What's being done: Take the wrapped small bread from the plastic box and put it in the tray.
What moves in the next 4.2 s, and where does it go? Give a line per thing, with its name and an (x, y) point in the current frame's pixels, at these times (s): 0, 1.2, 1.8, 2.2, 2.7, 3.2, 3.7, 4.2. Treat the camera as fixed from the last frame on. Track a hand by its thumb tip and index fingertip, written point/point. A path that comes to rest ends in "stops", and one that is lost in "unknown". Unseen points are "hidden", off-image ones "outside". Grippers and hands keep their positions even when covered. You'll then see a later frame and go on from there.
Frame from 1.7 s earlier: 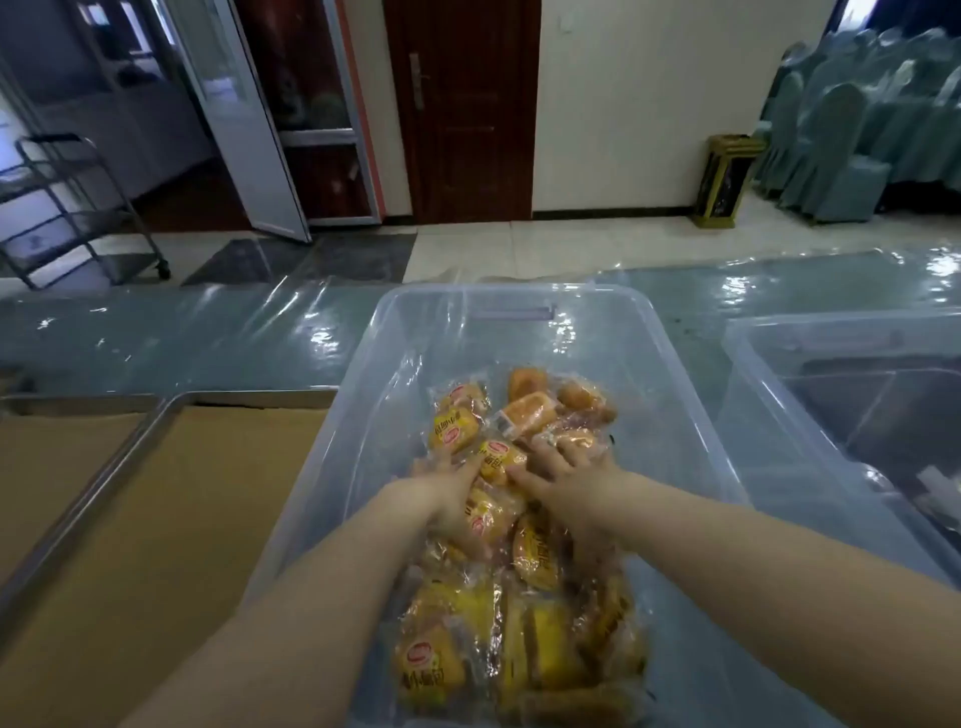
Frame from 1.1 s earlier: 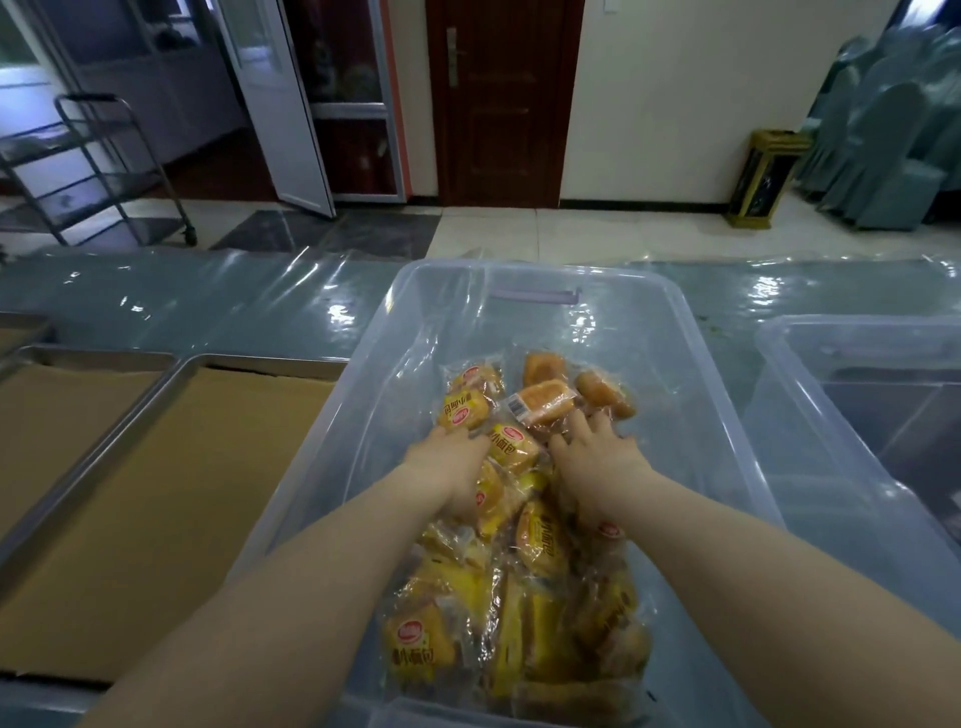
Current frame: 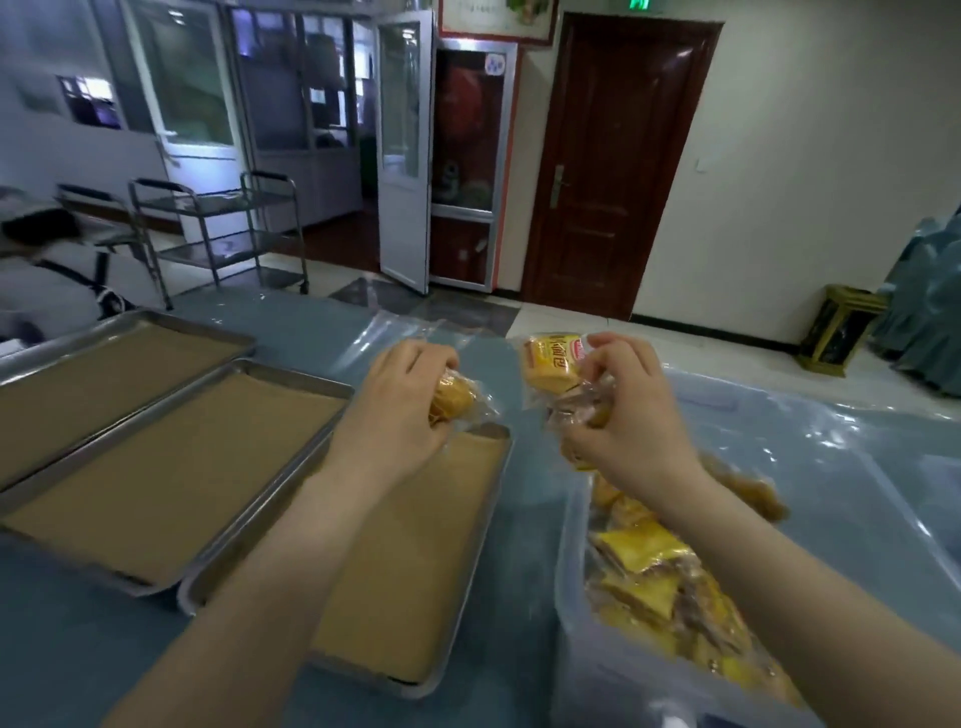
wrapped small bread: (453, 396) outside outside outside outside hidden hidden hidden
bunch of wrapped small breads: (563, 383) outside outside outside stops
left hand: (456, 417)/(457, 367) outside outside outside outside (121, 454)/(158, 367) (450, 448)/(477, 387) (671, 513)/(687, 457)
right hand: (559, 424)/(578, 381) outside outside/(16, 431) outside outside/(3, 431) (214, 502)/(256, 458) (602, 511)/(606, 478) (770, 612)/(762, 543)

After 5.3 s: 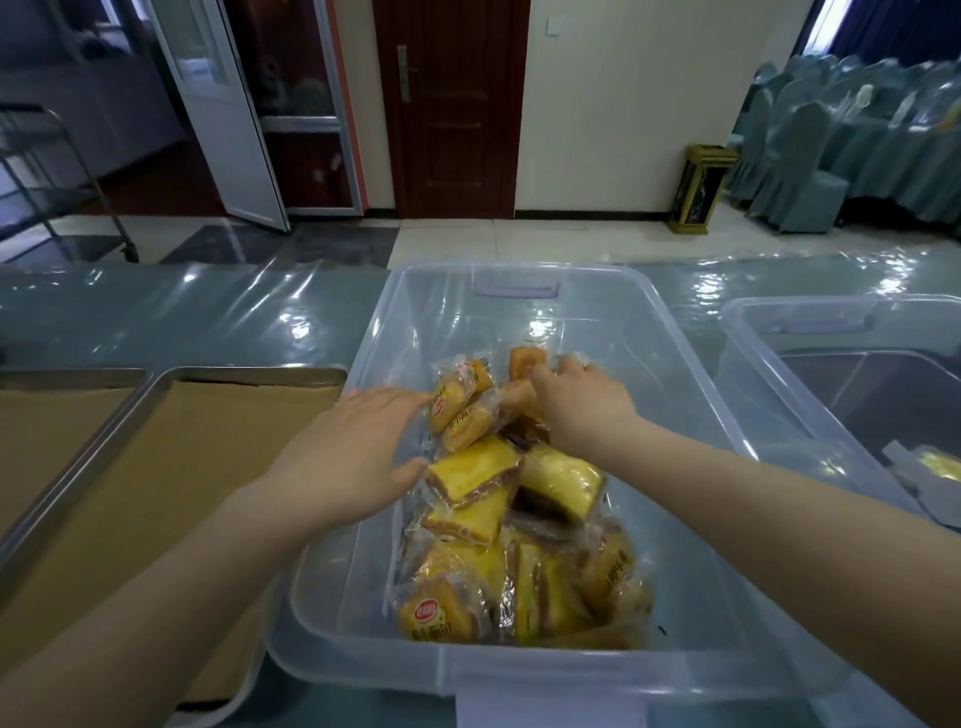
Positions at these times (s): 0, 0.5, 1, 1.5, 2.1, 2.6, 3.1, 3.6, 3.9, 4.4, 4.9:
wrapped small bread: (468, 425) (463, 393) (448, 414) (462, 313) (170, 222) outside outside outside outside outside outside
bunch of wrapped small breads: (521, 399) (532, 389) (529, 399) (535, 350) (294, 296) outside outside outside outside outside outside
left hand: (439, 450)/(443, 374) (524, 430)/(505, 366) (469, 410)/(467, 400) (472, 346)/(487, 306) (117, 305)/(136, 210) outside outside outside outside outside outside
right hand: (562, 413)/(544, 379) (536, 410)/(527, 371) (552, 400)/(534, 380) (567, 348)/(551, 322) (355, 278)/(323, 212) outside outside outside outside outside outside

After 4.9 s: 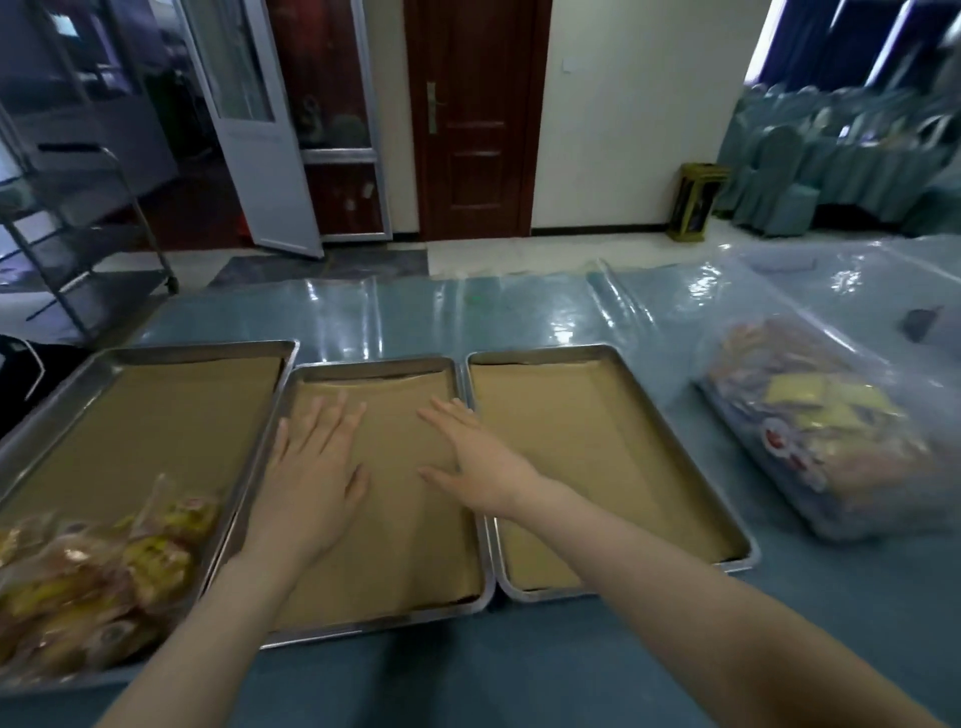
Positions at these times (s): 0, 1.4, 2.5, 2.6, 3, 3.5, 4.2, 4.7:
wrapped small bread: (849, 462) (849, 462) (849, 462) (849, 462) (875, 479) (876, 487) (924, 399) outside
bunch of wrapped small breads: (951, 445) (951, 445) (947, 444) (940, 440) (922, 411) (908, 397) (913, 375) (910, 293)
left hand: (364, 457)/(358, 394) (929, 375)/(904, 311) (902, 395)/(899, 349) (915, 413)/(900, 373) (873, 465)/(898, 451) (864, 453)/(895, 454) (911, 382)/(933, 371) (917, 306)/(938, 280)
right hand: (416, 465)/(419, 400) (931, 385)/(886, 360) (956, 429)/(907, 412) (953, 419)/(903, 404) (943, 404)/(899, 381) (936, 382)/(893, 362) (948, 363)/(909, 345) (954, 297)/(930, 263)

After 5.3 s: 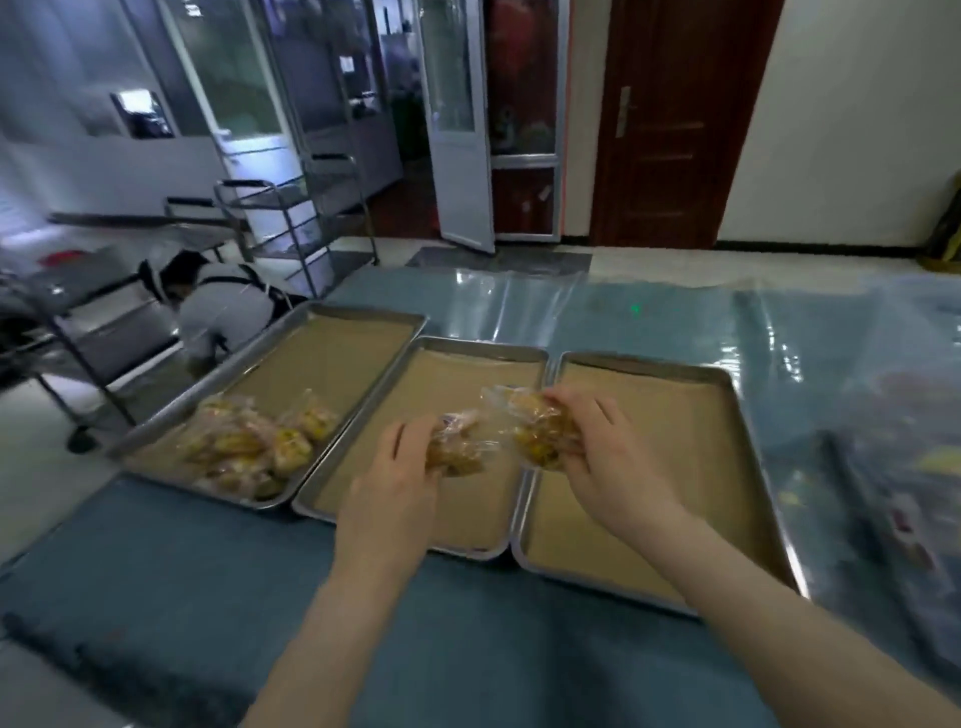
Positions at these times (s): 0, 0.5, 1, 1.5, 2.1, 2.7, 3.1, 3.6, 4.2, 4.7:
wrapped small bread: (455, 444) (182, 479) (186, 442) (209, 453) (190, 444) stops
bunch of wrapped small breads: (538, 425) (301, 432) (266, 441) (268, 453) (262, 430) stops
left hand: (438, 472)/(440, 429) (170, 493)/(150, 460) (179, 448)/(182, 409) (218, 463)/(231, 424) (186, 444)/(199, 401) (314, 436)/(334, 384) (514, 410)/(540, 359) (833, 363)/(861, 313) outside outside
right hand: (565, 445)/(542, 393) (307, 438)/(315, 395) (259, 444)/(292, 403) (235, 463)/(281, 434) (233, 433)/(267, 403) (347, 438)/(369, 403) (598, 431)/(596, 409) (931, 344)/(908, 323) outside outside

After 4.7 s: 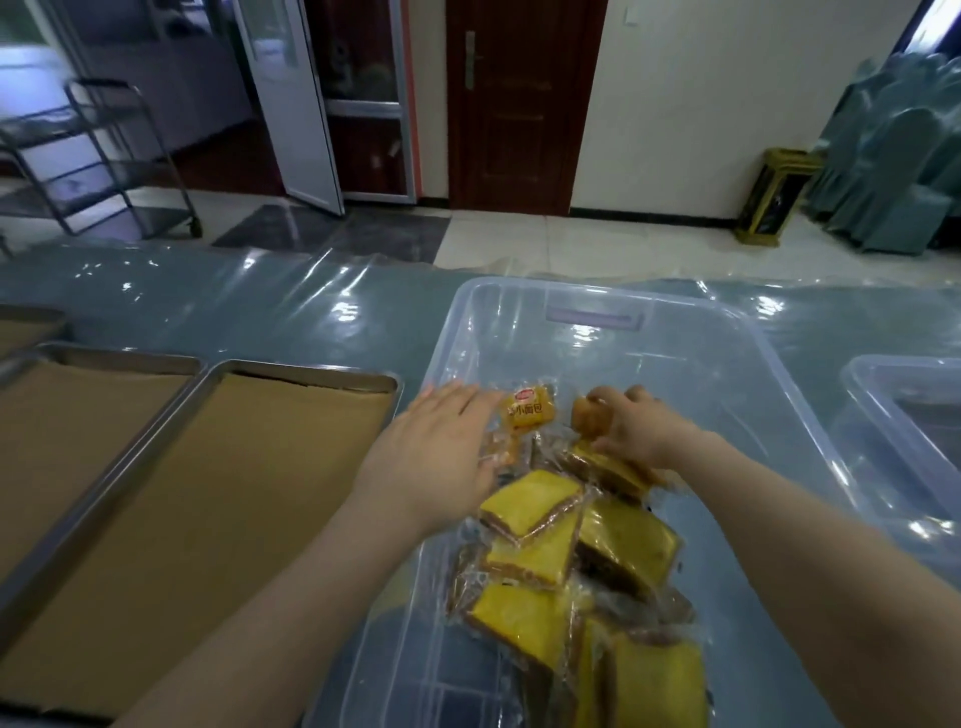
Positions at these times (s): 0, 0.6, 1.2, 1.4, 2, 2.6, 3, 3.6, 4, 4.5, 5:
wrapped small bread: (527, 407) (526, 424) (526, 436) (523, 450) (556, 389) (106, 236) outside outside outside outside outside
bunch of wrapped small breads: (596, 417) (607, 432) (605, 430) (603, 431) (618, 396) (259, 296) outside outside outside outside outside
left hand: (500, 444)/(507, 370) (585, 381)/(607, 345) (553, 448)/(525, 402) (541, 471)/(530, 410) (553, 414)/(555, 344) (160, 299)/(69, 107) outside outside outside outside outside
right hand: (585, 451)/(589, 393) (622, 458)/(606, 423) (602, 439)/(616, 401) (606, 440)/(612, 406) (640, 410)/(615, 372) (361, 288)/(352, 203) outside outside outside outside outside

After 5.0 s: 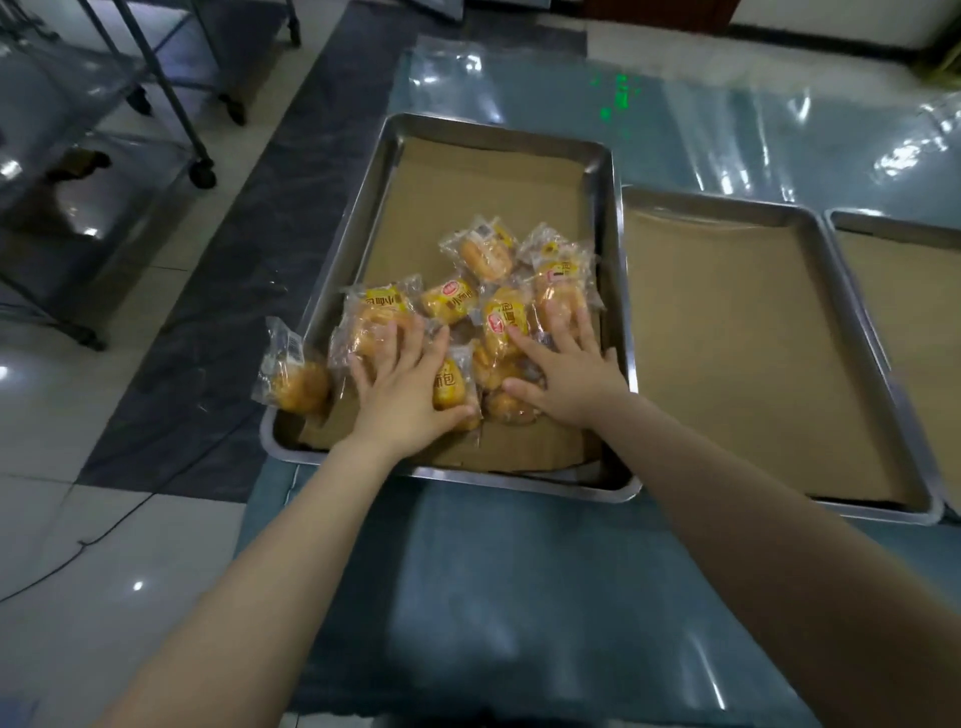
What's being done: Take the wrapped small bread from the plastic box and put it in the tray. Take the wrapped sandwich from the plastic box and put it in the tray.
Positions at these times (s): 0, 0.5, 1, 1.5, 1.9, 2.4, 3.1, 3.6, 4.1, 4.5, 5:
wrapped small bread: (443, 383) (445, 428) (445, 428) hidden hidden hidden hidden hidden hidden hidden hidden
bunch of wrapped small breads: (533, 315) (633, 331) (927, 408) hidden hidden hidden hidden hidden hidden hidden hidden
left hand: (475, 404)/(442, 315) (547, 343)/(557, 248) outside outside outside outside outside outside outside outside outside
right hand: (502, 381)/(508, 323) (623, 323)/(622, 287) outside outside outside outside outside outside outside outside outside

